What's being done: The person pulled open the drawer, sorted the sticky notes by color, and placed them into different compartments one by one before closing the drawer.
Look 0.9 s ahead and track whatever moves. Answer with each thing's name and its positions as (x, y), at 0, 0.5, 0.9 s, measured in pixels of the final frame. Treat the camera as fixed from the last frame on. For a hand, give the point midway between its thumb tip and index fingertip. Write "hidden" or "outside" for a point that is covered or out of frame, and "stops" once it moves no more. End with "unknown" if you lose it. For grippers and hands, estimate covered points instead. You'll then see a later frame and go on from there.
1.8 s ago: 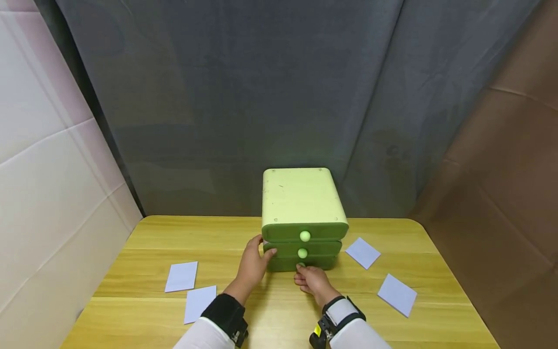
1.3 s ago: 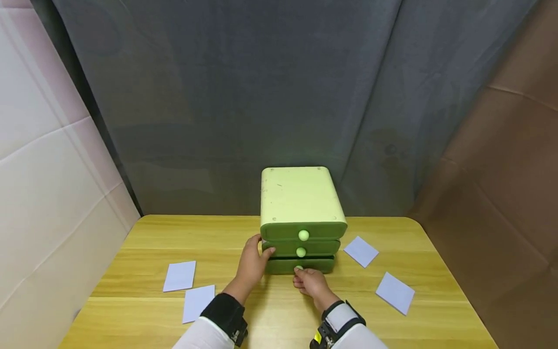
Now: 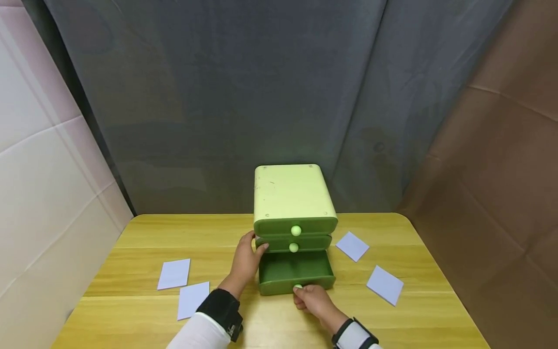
right hand: (301, 295) (301, 302) (302, 307)

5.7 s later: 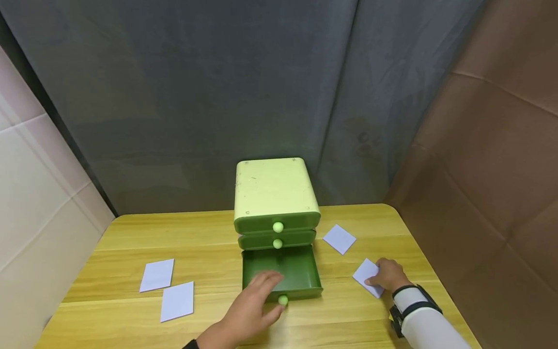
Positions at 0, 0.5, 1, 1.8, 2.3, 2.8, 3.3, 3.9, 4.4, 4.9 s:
pale blue sticky note pad: (371, 277) (371, 279) (368, 280) (347, 266) (313, 261) (294, 271) (292, 274) stops
left hand: (290, 293) (298, 299) (298, 303) (280, 294) (263, 283) (238, 273) (225, 269) (223, 268) (226, 269) (241, 272)
right hand: (379, 276) (380, 281) (380, 277) (359, 261) (326, 257) (305, 264) (301, 269) (301, 265) (304, 264) (329, 252)

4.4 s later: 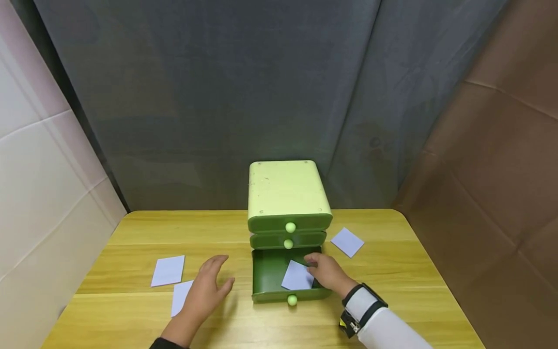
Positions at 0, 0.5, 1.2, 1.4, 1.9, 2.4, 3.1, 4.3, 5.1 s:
pale blue sticky note pad: (347, 242) (347, 242) (347, 242) (347, 242) (346, 242) (346, 245) (349, 247) (350, 253) (345, 256)
left hand: (237, 267) (252, 270) (269, 275) (271, 277) (281, 283) (284, 284) (284, 284) (270, 284) (256, 279)
right hand: (313, 265) (338, 254) (364, 248) (362, 247) (358, 243) (358, 247) (359, 251) (363, 257) (358, 259)

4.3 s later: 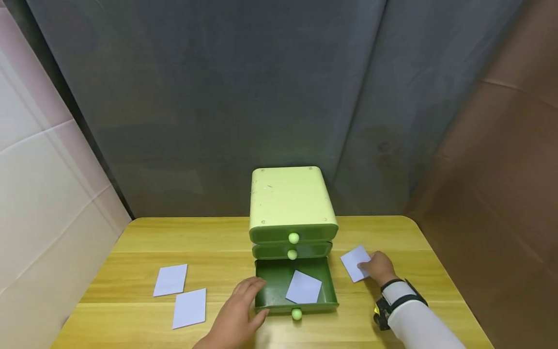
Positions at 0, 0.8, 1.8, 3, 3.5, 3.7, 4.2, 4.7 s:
pale blue sticky note pad: (357, 264) (352, 267) (308, 284) stops
left hand: (273, 297) (258, 291) (242, 290) (238, 290) (231, 289) (228, 288) (215, 290) (203, 298)
right hand: (372, 267) (366, 270) (320, 284) (321, 278) (314, 277) (306, 277) (286, 284) (268, 290)

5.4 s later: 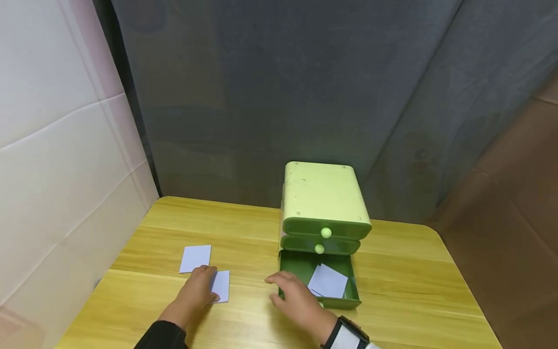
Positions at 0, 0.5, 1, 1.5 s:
right hand: (273, 289) (276, 293) (288, 291) (305, 285)

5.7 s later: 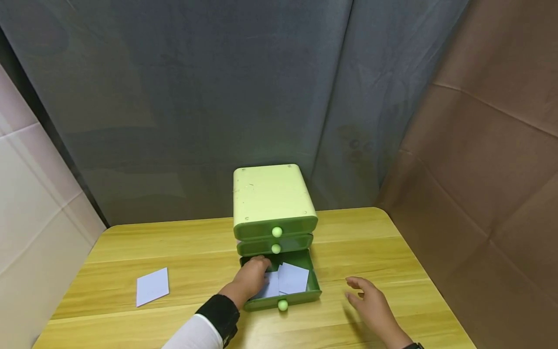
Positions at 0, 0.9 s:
left hand: (275, 274) (256, 276)
right hand: (353, 289) (339, 285)

